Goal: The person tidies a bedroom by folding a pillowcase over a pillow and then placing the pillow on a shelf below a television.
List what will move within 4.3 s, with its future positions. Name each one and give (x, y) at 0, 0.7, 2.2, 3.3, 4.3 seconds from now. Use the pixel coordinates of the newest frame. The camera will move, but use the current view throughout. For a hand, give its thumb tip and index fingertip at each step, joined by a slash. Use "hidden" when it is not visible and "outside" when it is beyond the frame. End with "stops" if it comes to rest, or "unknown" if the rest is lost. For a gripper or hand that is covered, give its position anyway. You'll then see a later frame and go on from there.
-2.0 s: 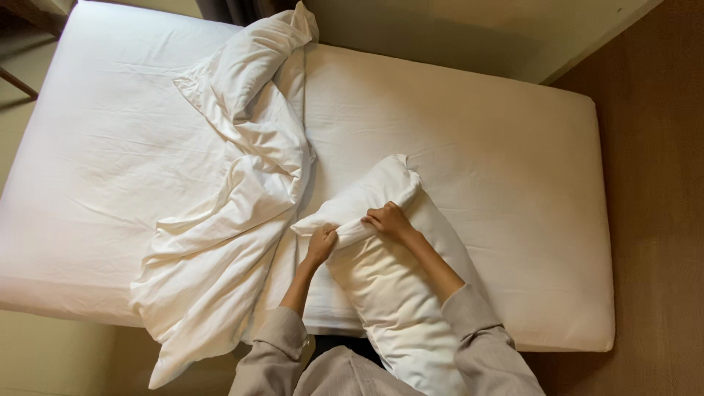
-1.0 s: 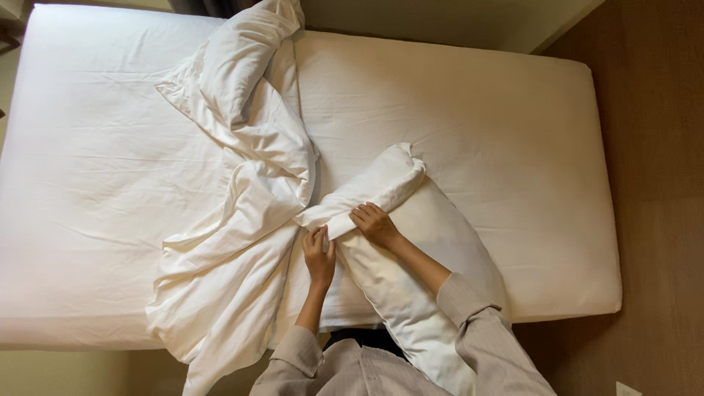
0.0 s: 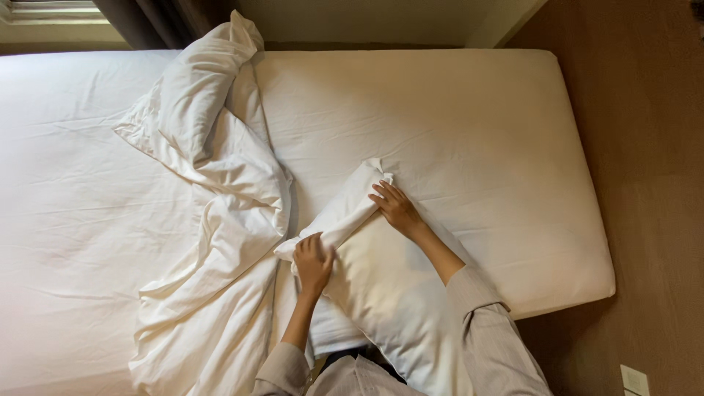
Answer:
cream pillow: (405, 288) (405, 288) (409, 270) stops
white pillowcase: (343, 213) (343, 198) (337, 201) (319, 233) (254, 211)
left hand: (329, 250)/(322, 236) (333, 230)/(326, 216) (289, 222)/(299, 227) (329, 241)/(322, 208) (277, 253)/(238, 247)
right hand: (375, 209)/(365, 199) (368, 172)/(377, 177) (318, 273)/(314, 235) (328, 293)/(323, 288) (340, 276)/(350, 242)

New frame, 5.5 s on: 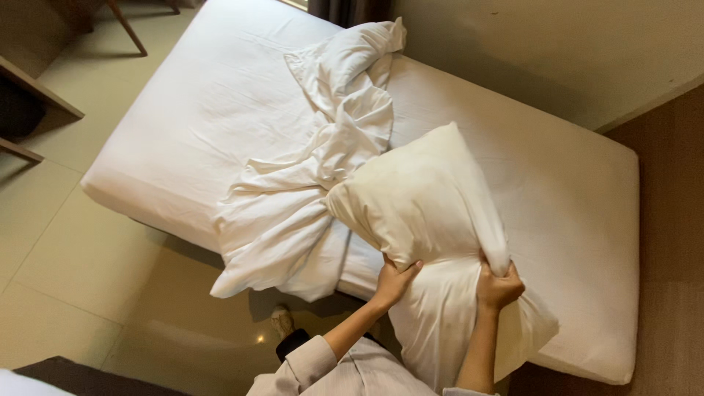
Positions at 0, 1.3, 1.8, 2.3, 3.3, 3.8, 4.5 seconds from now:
cream pillow: (440, 247) outside outside outside outside outside outside
left hand: (421, 265)/(397, 254) outside outside outside outside outside outside
right hand: (478, 256)/(492, 267) outside outside outside outside outside outside

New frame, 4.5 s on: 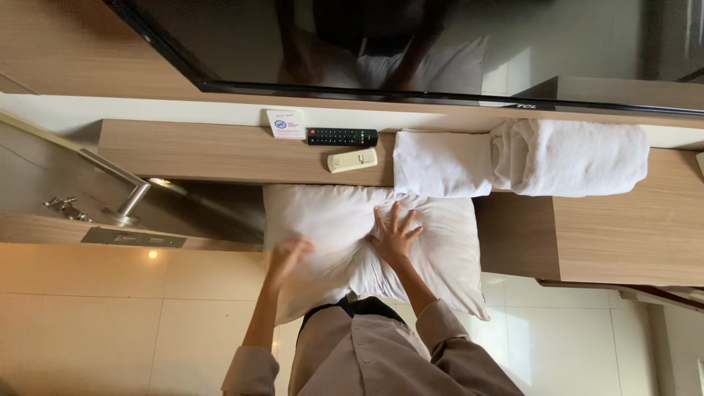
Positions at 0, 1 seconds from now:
cream pillow: (368, 247) (362, 234)
left hand: (316, 248)/(306, 244) (270, 189)/(267, 194)
right hand: (367, 244)/(374, 209) (364, 196)/(368, 182)

